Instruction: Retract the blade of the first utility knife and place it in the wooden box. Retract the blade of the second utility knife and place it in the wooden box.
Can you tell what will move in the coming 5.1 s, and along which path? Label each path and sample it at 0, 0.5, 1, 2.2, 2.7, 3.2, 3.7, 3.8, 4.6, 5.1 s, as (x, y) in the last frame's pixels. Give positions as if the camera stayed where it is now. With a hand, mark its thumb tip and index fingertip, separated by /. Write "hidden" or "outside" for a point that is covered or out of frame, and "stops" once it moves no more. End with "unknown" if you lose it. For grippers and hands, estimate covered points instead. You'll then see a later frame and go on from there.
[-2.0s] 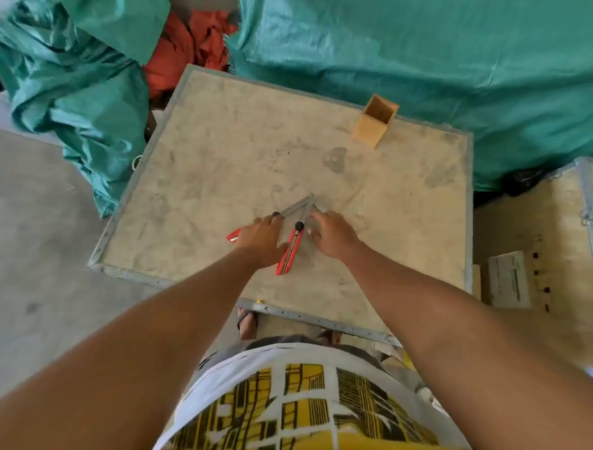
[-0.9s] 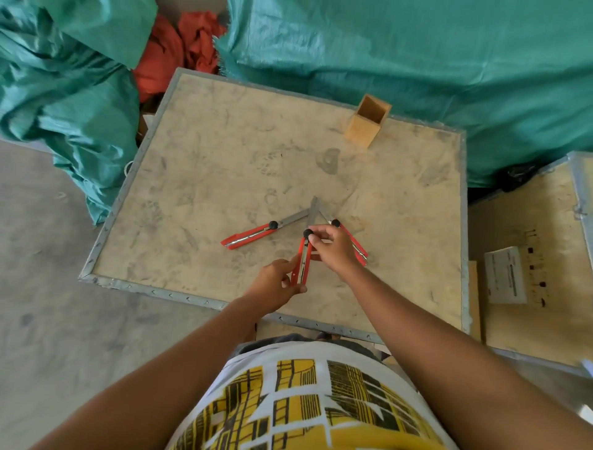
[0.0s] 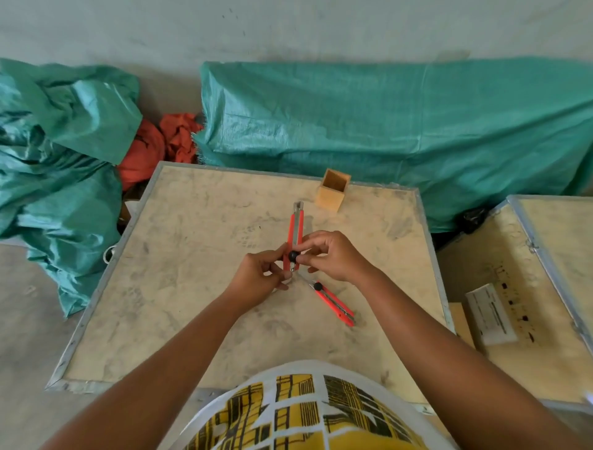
red utility knife: (295, 239) (303, 231) (306, 229) (344, 166) (339, 178) stops
red utility knife: (249, 304) (249, 304) (249, 304) (249, 304) (249, 304) (249, 304) (249, 304) (249, 304) (255, 303) (295, 268)
left hand: (286, 276)/(289, 246) (299, 270)/(301, 241) (298, 269)/(302, 240) (332, 193)/(330, 163) (334, 195)/(328, 167) (322, 203)/(314, 178) (250, 289)/(247, 269) (240, 303)/(240, 283) (237, 326)/(245, 308) (281, 299)/(290, 269)
right hand: (299, 259)/(294, 247) (303, 254)/(303, 238) (301, 251)/(305, 244) (348, 170)/(344, 161) (346, 179)/(342, 170) (341, 194)/(339, 186) (272, 288)/(269, 279) (263, 300)/(262, 290) (259, 292)/(261, 288) (300, 243)/(299, 234)

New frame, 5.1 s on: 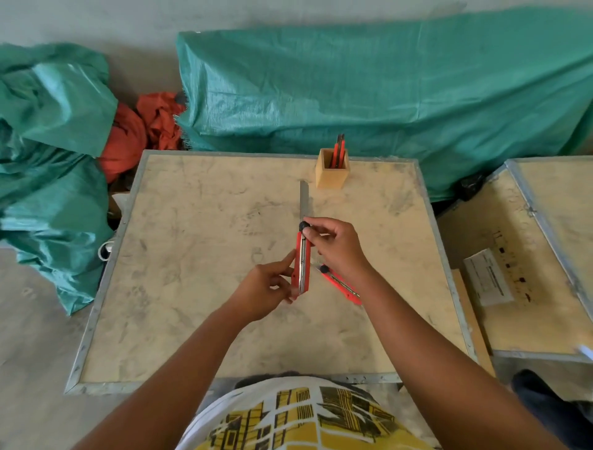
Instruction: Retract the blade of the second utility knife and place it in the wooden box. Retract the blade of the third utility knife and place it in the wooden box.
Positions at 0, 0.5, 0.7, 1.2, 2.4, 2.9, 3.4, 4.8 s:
red utility knife: (303, 255) (313, 221) (312, 218) (314, 216) (350, 145) (331, 148) (328, 155) (328, 153)
left hand: (293, 289)/(298, 257) (304, 258)/(308, 224) (304, 253)/(307, 218) (310, 254)/(310, 217) (345, 170)/(349, 140) (329, 172)/(318, 146) (329, 172)/(326, 148) (344, 301)/(343, 287)
right hand: (306, 231)/(304, 221) (322, 240)/(315, 229) (321, 242)/(312, 228) (315, 244)/(319, 232) (359, 149)/(354, 132) (341, 150)/(334, 141) (344, 159)/(339, 152) (332, 269)/(323, 265)

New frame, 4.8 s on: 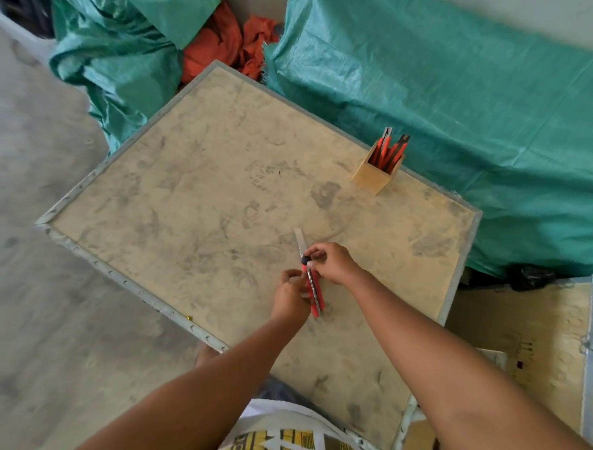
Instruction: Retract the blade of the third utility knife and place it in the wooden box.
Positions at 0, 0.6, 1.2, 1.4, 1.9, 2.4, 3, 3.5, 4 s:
red utility knife: (312, 283) (334, 268) (331, 237) (336, 236) (347, 234) (356, 228) (398, 159) (396, 147) (394, 154)
left hand: (303, 301)/(311, 288) (325, 290)/(340, 260) (319, 261)/(332, 231) (322, 261)/(335, 231) (330, 259)/(344, 229) (336, 252)/(348, 226) (375, 181)/(385, 160) (378, 163)/(364, 136) (379, 169)/(378, 155)
right hand: (312, 265)/(305, 256) (346, 251)/(344, 242) (329, 261)/(328, 245) (331, 262)/(330, 244) (334, 261)/(340, 247) (341, 251)/(348, 242) (405, 163)/(407, 148) (404, 154)/(403, 143) (401, 163)/(403, 152)

